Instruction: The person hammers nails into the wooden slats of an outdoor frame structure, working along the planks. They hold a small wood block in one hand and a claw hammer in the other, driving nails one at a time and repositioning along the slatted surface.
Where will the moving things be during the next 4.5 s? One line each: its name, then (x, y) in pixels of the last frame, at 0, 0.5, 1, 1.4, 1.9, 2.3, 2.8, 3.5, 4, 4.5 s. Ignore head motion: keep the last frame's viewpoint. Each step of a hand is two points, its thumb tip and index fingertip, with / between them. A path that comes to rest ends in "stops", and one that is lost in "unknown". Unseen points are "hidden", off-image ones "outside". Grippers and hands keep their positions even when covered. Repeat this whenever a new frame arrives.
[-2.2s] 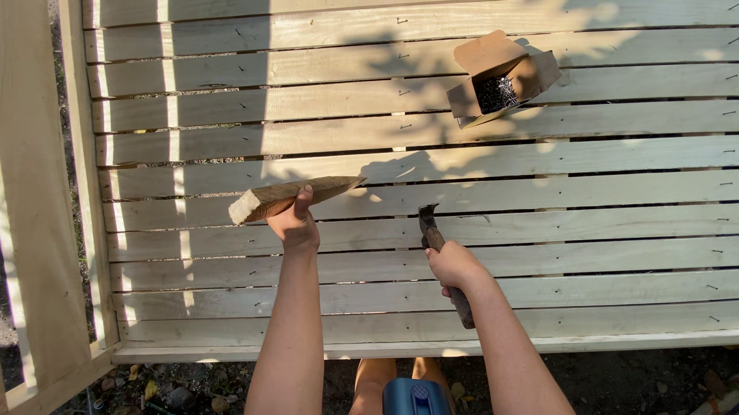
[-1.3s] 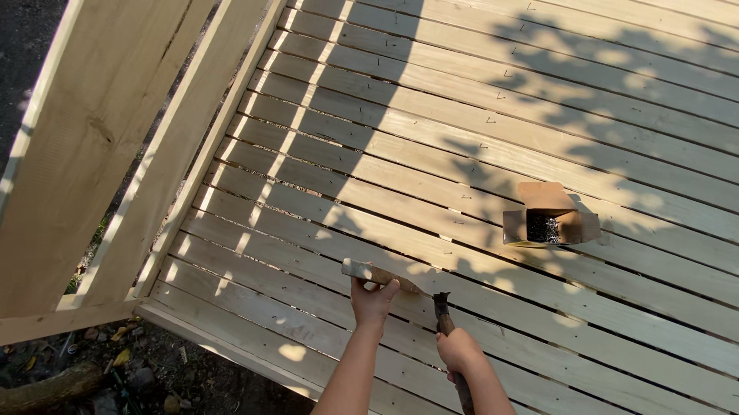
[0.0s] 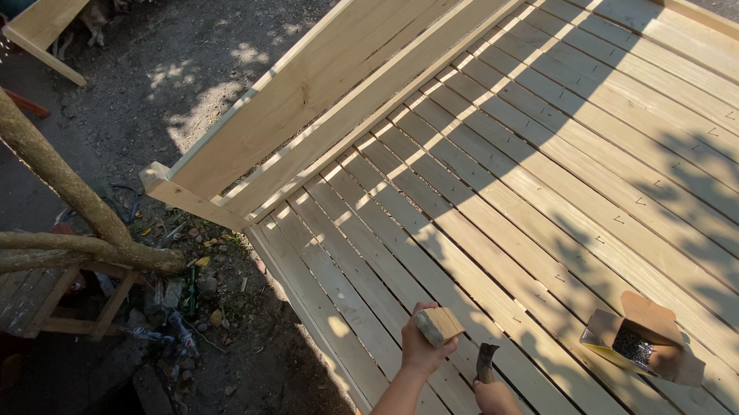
claw hammer with wooden handle: (486, 375) (482, 370) (485, 368) (485, 368) (483, 365) (484, 368) (484, 364) (485, 367) (486, 366) (475, 388)
tapered wood block: (439, 325) (438, 306) (441, 309) (437, 308) (435, 311) (450, 308) (429, 305) (435, 302) (444, 302) (423, 283)
left hand: (458, 339)/(436, 310) (456, 326)/(436, 296) (460, 330)/(440, 298) (458, 329)/(437, 296) (455, 329)/(433, 299) (467, 331)/(445, 299) (451, 320)/(425, 293) (460, 318)/(428, 290) (467, 321)/(439, 295) (444, 288)/(415, 270)
right hand: (469, 375)/(479, 392) (475, 380)/(475, 391) (467, 376)/(484, 385) (467, 374)/(484, 380) (465, 372)/(481, 377) (467, 376)/(484, 384) (466, 374)/(480, 381) (471, 372)/(481, 391) (471, 374)/(481, 394) (464, 380)/(466, 399)

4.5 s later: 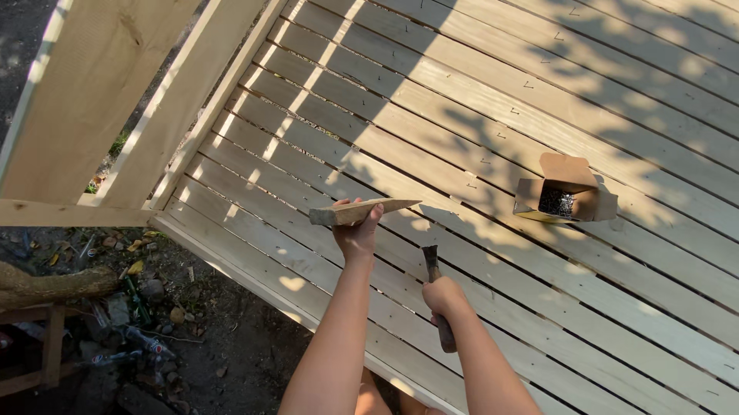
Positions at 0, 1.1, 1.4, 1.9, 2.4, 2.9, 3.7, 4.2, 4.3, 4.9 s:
claw hammer with wooden handle: (436, 286) (436, 304) (438, 310) (492, 278) (488, 265) (467, 284) (467, 285) (480, 275) (460, 281) (438, 278)
tapered wood block: (360, 211) (408, 216) (408, 208) (414, 194) (425, 202) (424, 202) (425, 209) (427, 207) (426, 207) (421, 204)
left hand: (381, 209)/(349, 201) (428, 233)/(410, 206) (428, 220)/(412, 203) (432, 210)/(418, 194) (437, 217)/(420, 201) (437, 217)/(422, 202) (431, 219)/(419, 205) (427, 220)/(413, 205) stops
right hand: (426, 283)/(431, 298) (426, 296)/(432, 309) (430, 303)/(432, 315) (475, 295)/(471, 294) (473, 274)/(470, 282) (453, 285)/(445, 295) (451, 286)/(447, 295) (447, 282)/(458, 277) (437, 280)/(447, 278) (427, 279)/(436, 287)

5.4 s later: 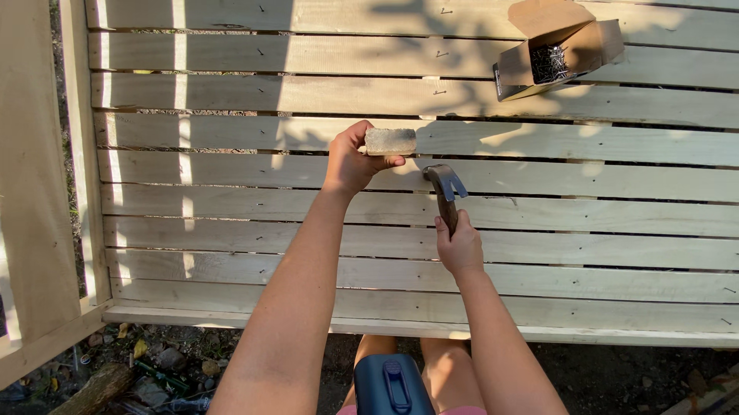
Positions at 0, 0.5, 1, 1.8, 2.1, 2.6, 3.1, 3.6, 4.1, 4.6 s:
claw hammer with wooden handle: (447, 207) (461, 209) (484, 209) (398, 169) (394, 168) (420, 190) (467, 186) (498, 190) (477, 180) (455, 159)
tapered wood block: (390, 142) (378, 167) (358, 124) (382, 118) (380, 123) (364, 126) (377, 127) (383, 129) (383, 128) (396, 131)
left hand: (404, 158)/(381, 147) (393, 173)/(394, 148) (378, 135)/(372, 111) (386, 134)/(384, 112) (376, 136)/(379, 119) (374, 136)/(377, 116) (394, 138)/(388, 117) (400, 139)/(394, 116) (401, 137)/(395, 115) (406, 138)/(401, 119)
right hand: (437, 216)/(449, 222) (458, 202)/(453, 220) (482, 205)/(471, 222) (393, 193)/(410, 185) (388, 191)/(406, 189) (405, 207)/(413, 194) (451, 205)/(456, 196) (460, 195)/(463, 189) (454, 186)/(460, 179) (446, 161)/(463, 157)

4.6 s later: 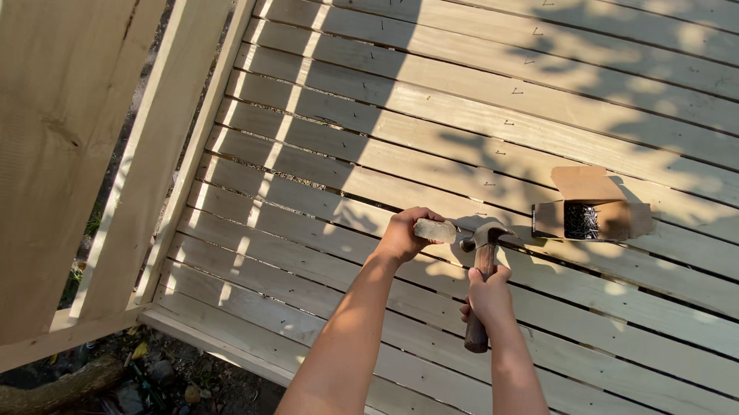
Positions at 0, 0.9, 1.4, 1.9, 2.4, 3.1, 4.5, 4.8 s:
claw hammer with wooden handle: (483, 271) (473, 242) (409, 273) (477, 288) (475, 294) (420, 273) (438, 241) (425, 247)
tapered wood block: (435, 231) (385, 220) (333, 241) (410, 203) (412, 201) (418, 184) (427, 192) (421, 196)
left hand: (442, 240)/(442, 223) (394, 227)/(389, 203) (343, 246)/(338, 225) (420, 208)/(418, 186) (419, 209)/(424, 190) (419, 183)/(427, 178) (418, 195)/(421, 185) (413, 185)/(421, 185)
right hand: (473, 270)/(490, 270) (468, 258)/(485, 251) (394, 281)/(403, 292) (457, 298)/(464, 300) (450, 303)/(462, 300) (414, 300)/(438, 276) (429, 276)/(443, 258) (427, 274)/(444, 256)

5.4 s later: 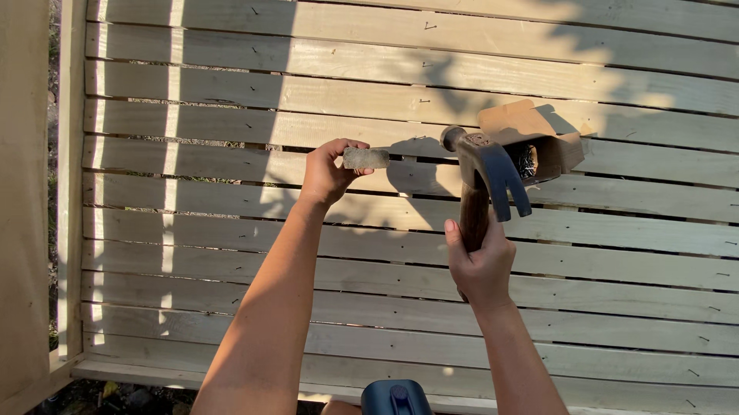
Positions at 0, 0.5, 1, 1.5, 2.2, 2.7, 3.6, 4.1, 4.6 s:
claw hammer with wooden handle: (476, 198) (462, 180) (432, 207) (438, 217) (426, 207) (360, 202) (415, 203) (464, 159) (477, 143)
tapered wood block: (366, 158) (372, 157) (372, 160) (340, 91) (361, 113) (360, 113) (361, 126) (371, 120) (380, 118)
left hand: (372, 167)/(366, 149) (377, 168)/(371, 149) (377, 171)/(370, 151) (360, 110)/(353, 81) (374, 127)/(365, 112) (371, 126)/(362, 108) (363, 131)/(364, 116) (382, 133)/(373, 114) (388, 131)/(378, 110)
right hand: (454, 226)/(469, 215) (448, 203)/(458, 202) (420, 225)/(426, 227) (420, 223)/(433, 225) (409, 231)/(423, 213) (365, 232)/(389, 210) (397, 229)/(413, 222) (436, 193)/(447, 190) (448, 174)/(461, 173)

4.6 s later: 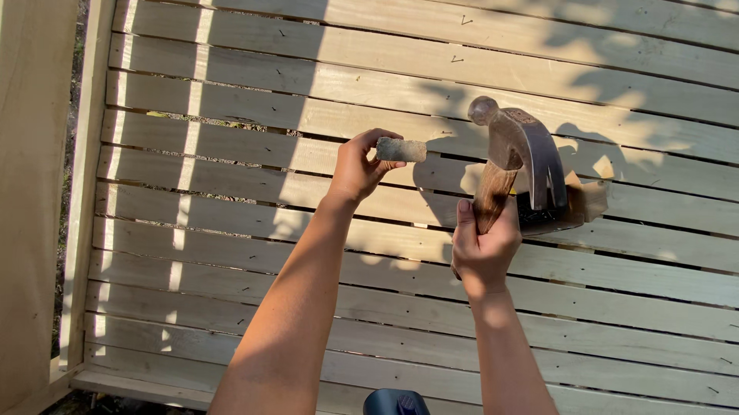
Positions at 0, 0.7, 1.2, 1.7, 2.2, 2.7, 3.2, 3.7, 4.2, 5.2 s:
claw hammer with wooden handle: (498, 181) (446, 252) (448, 231) (438, 210) (439, 199) (550, 128) (525, 118) (571, 106) (550, 110) (576, 99)
tapered wood block: (401, 150) (393, 147) (338, 186) (344, 260) (376, 243) stops
open cardboard box of nails: (560, 205) (560, 205) (560, 205) (560, 205) (560, 205) (560, 205) (560, 205) (560, 205) (560, 205) (534, 164)
left hand: (407, 162)/(398, 139) (404, 158)/(397, 141) (328, 128)/(310, 114) (333, 204)/(309, 196) (354, 187)/(324, 184) (483, 180)/(459, 192) (435, 161)/(432, 150) (478, 188)/(473, 186) (472, 195)/(452, 174) (501, 166)/(492, 171)
right hand: (466, 210)/(479, 209) (434, 261)/(447, 263) (443, 255)/(459, 251) (452, 241)/(448, 229) (440, 219)/(447, 217) (524, 124)/(529, 145) (503, 111)/(498, 129) (539, 112)/(542, 122) (522, 122)/(521, 127) (547, 113)/(547, 122)

